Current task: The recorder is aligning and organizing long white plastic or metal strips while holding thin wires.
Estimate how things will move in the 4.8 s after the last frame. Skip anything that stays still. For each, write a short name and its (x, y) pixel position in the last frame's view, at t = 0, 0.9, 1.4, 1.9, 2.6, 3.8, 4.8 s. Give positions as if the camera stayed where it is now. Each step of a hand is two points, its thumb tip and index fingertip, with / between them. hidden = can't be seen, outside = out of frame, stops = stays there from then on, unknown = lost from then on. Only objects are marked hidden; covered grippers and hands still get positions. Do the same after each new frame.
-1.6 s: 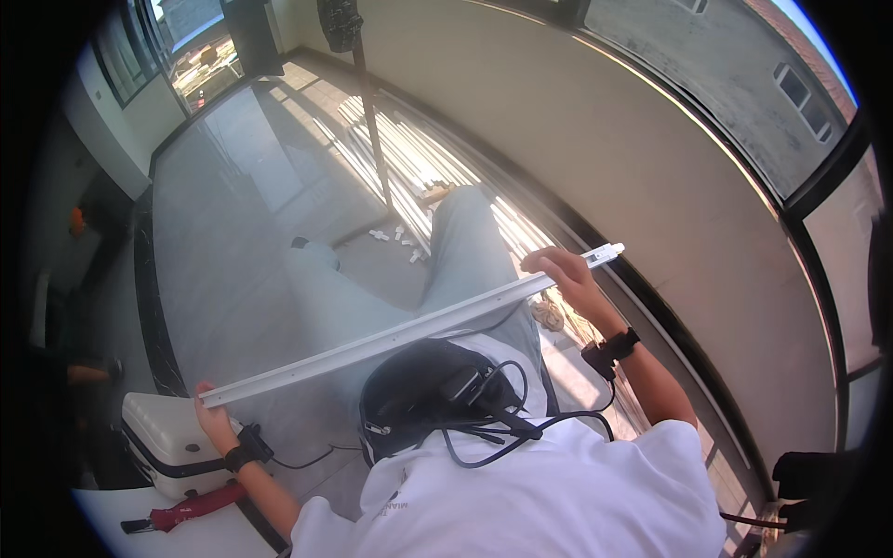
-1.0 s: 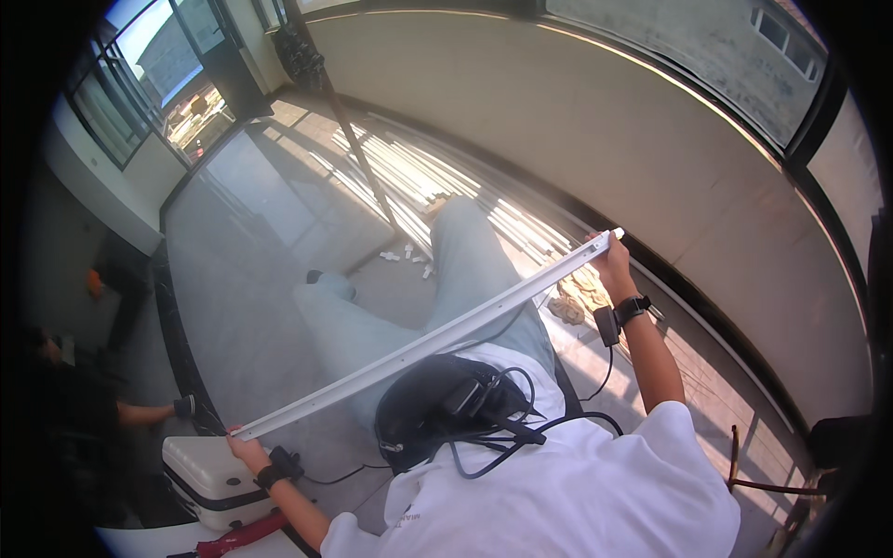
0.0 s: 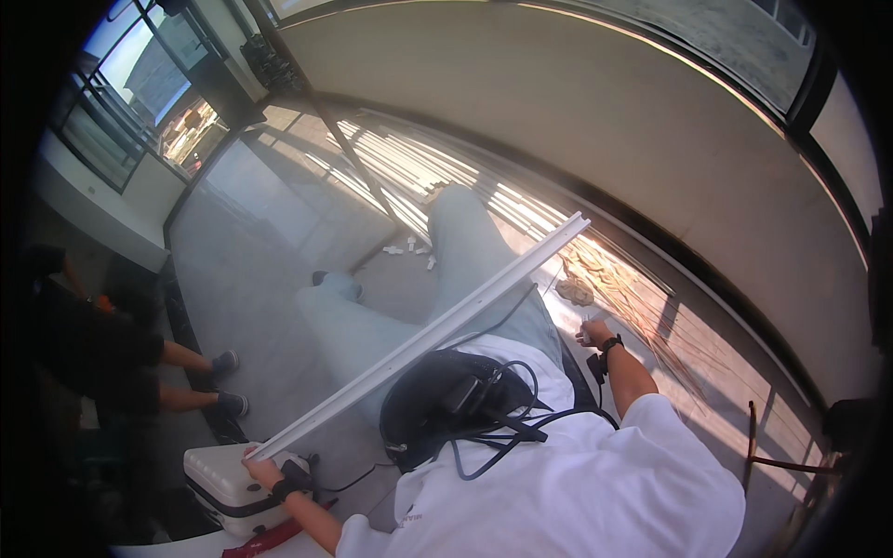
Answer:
long white track rail: (426, 339) (436, 315) (443, 317) (449, 318) (495, 309) (492, 284) (499, 274)
small white plastic connector: (583, 335) (586, 258) (627, 243) (629, 241) (617, 246) (578, 263) (583, 251)
thin copper wires: hidden hidden hidden hidden (313, 399) (277, 396) (307, 376)
left hand: (257, 447)/(251, 446) (246, 398)/(251, 384) (275, 376)/(288, 391) (278, 381)/(288, 395) (264, 388)/(275, 394) (281, 372)/(293, 385) (264, 381)/(274, 392)
right hand: (580, 323)/(579, 324) (593, 225)/(585, 232) (624, 214)/(617, 214) (632, 210)/(626, 211) (619, 212)/(613, 216) (571, 225)/(571, 233) (582, 211)/(581, 220)

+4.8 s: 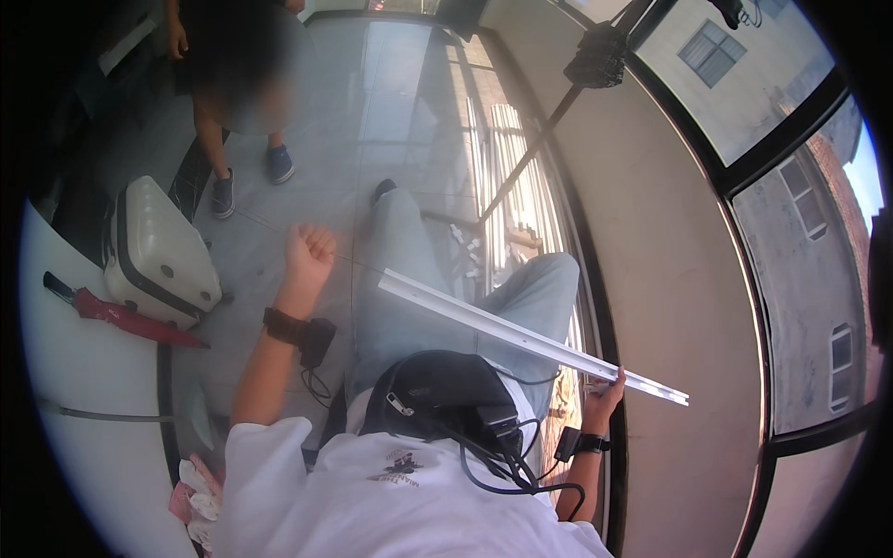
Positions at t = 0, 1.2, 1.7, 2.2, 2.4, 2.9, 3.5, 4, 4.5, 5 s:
long white track rail: (530, 342) (548, 355) (633, 387) (571, 459) hidden hidden hidden hidden hidden hidden
small white plastic connector: (596, 386) (604, 395) (639, 442) (559, 467) (570, 427) (595, 270) (562, 285) (520, 302) (586, 379) (640, 425)
thin copper wires: (342, 257) (303, 247) (293, 281) (344, 259) (317, 268) (332, 291) (336, 216) (390, 252) (423, 282) (595, 362)
left hand: (301, 217)/(303, 236) (255, 209)/(256, 227) (213, 207)/(214, 227) (295, 197)/(292, 217) (272, 199)/(269, 219) (282, 210)/(279, 230) (378, 187)/(377, 224) (310, 172)/(314, 209) (345, 201)/(344, 227) (357, 224)/(365, 229)
right hand: (623, 364)/(614, 368) (629, 377)/(625, 376) (666, 434)/(657, 433) (578, 464)/(566, 460) (568, 452)/(558, 447) (607, 248)/(597, 247) (445, 305)/(460, 249) (511, 295)/(516, 293) (571, 374)/(573, 370) (640, 413)/(640, 414)

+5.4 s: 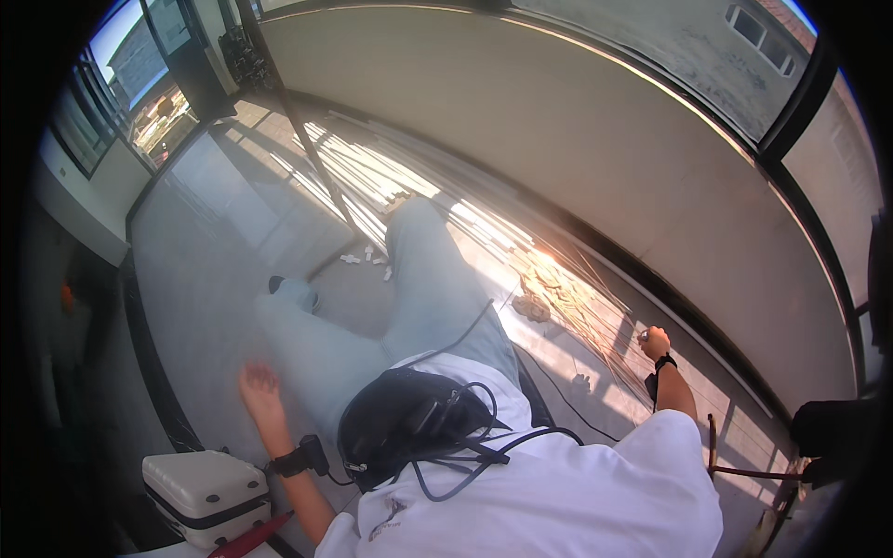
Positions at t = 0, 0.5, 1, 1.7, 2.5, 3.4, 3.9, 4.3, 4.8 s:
bunch of shorter white rails: hidden hidden hidden hidden (356, 160) (356, 160) (356, 160) (360, 173) (352, 181)
left hand: (243, 367)/(250, 362) (255, 363)/(261, 362) (256, 370)/(259, 371) (285, 308)/(281, 294) (258, 321)/(259, 315) (259, 298)/(260, 296) (257, 301)/(254, 303) (257, 305)/(250, 310) (257, 301)/(249, 310)
right hand: (639, 335)/(645, 332) (662, 365)/(664, 368) (657, 340)/(658, 336) (426, 214)/(434, 210) (420, 229)/(424, 220) (481, 218)/(486, 209) (409, 204)/(412, 196) (390, 210)/(397, 203) (376, 217)/(383, 211)

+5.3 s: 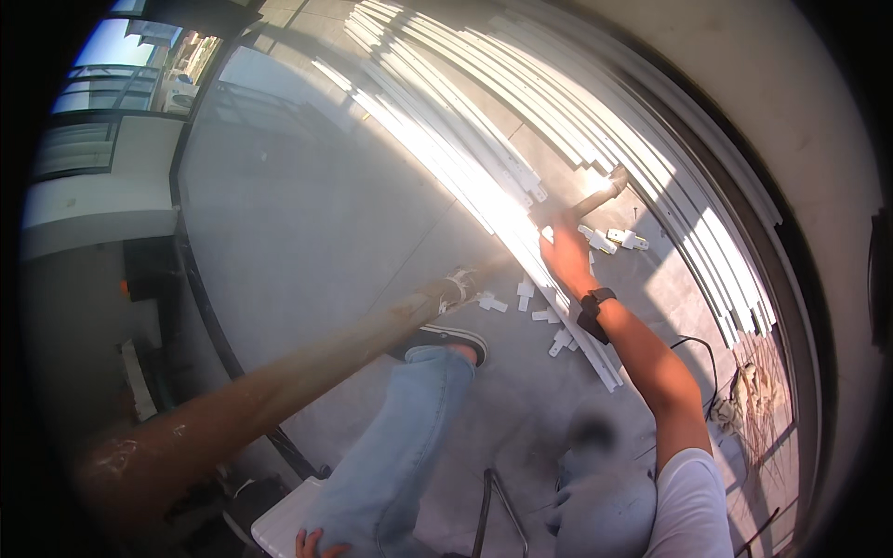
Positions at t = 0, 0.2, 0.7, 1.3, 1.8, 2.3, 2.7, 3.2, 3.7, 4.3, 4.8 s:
small white plastic connector: hidden hidden hidden hidden hidden hidden hidden (682, 383) (680, 423) hidden hidden
long white track rail: (495, 202) (495, 202) (498, 203) (506, 215) (494, 210) (522, 192) (547, 226) (564, 278) (600, 318) (537, 281) (580, 276)
left hand: outside/(344, 546) outside/(347, 546) outside/(349, 546) outside/(346, 545) outside/(346, 546) outside/(346, 543) outside/(347, 545) outside/(347, 549) outside/(353, 554) outside/(365, 557) outside/(371, 550)
right hand: (541, 232)/(551, 216) (545, 254)/(557, 244) (550, 264)/(565, 254) (573, 296)/(575, 279) (581, 309)/(584, 289) (627, 317)/(636, 297) (637, 339)/(634, 317) (661, 385)/(645, 363) (675, 427)/(652, 408) (605, 402)/(600, 382) (636, 394)/(645, 369)

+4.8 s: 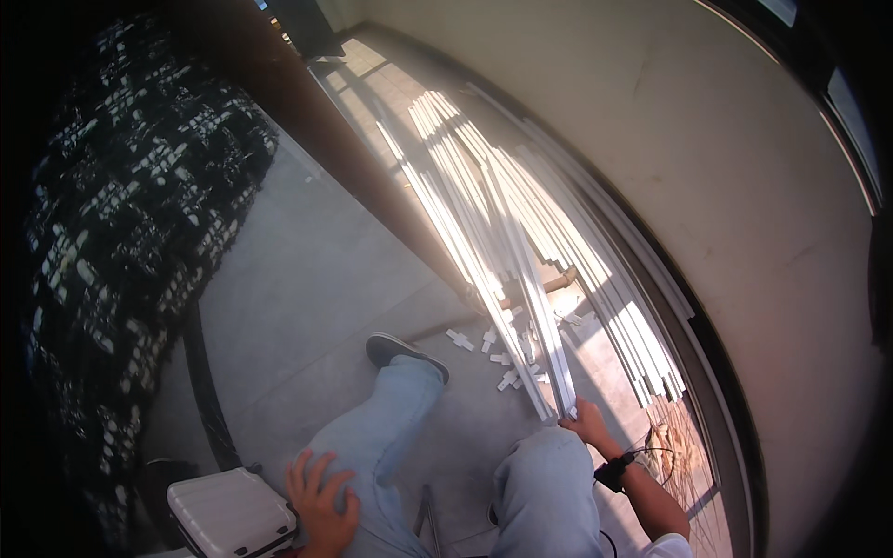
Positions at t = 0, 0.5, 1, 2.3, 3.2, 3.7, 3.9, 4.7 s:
small white plastic connector: hidden hidden hidden hidden hidden (595, 545) outside (709, 531)
long white track rail: (537, 300) (532, 255) (512, 221) (720, 412) (560, 547) outside outside outside
left hand: (349, 492)/(351, 476) (346, 491)/(347, 477) (342, 489)/(341, 474) (388, 498)/(386, 475) (509, 531)/(530, 528) outside outside outside
right hand: (564, 419)/(571, 402) (568, 341)/(574, 325) (555, 304)/(560, 286) outside/(680, 534) outside (584, 552)/(586, 535) outside/(614, 548) (748, 515)/(742, 513)

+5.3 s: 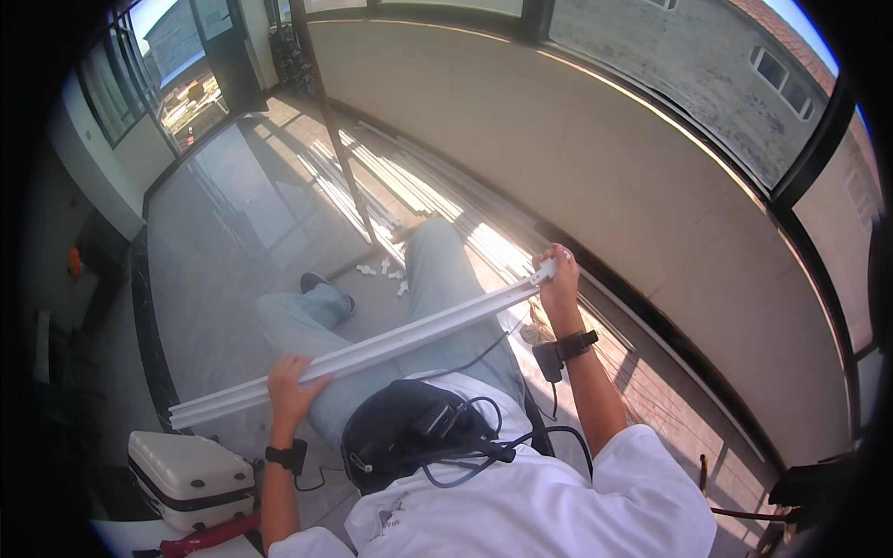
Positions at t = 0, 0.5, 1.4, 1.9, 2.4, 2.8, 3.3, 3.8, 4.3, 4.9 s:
small white plastic connector: (544, 272) (550, 276) (590, 265) (556, 272) (556, 271) (553, 269) (551, 273) (555, 273) (542, 280) (542, 274)
long white track rail: (370, 349) (367, 351) (363, 352) (365, 353) (363, 352) (362, 352) (364, 353) (361, 354) (356, 355) (349, 356)
right hand: (564, 241)/(554, 243) (573, 256)/(565, 259) (603, 249)/(593, 251) (576, 250)/(567, 254) (574, 250)/(565, 253) (573, 247)/(563, 252) (568, 250)/(559, 254) (574, 253)/(564, 255) (558, 259)/(549, 261) (545, 262)/(534, 258)

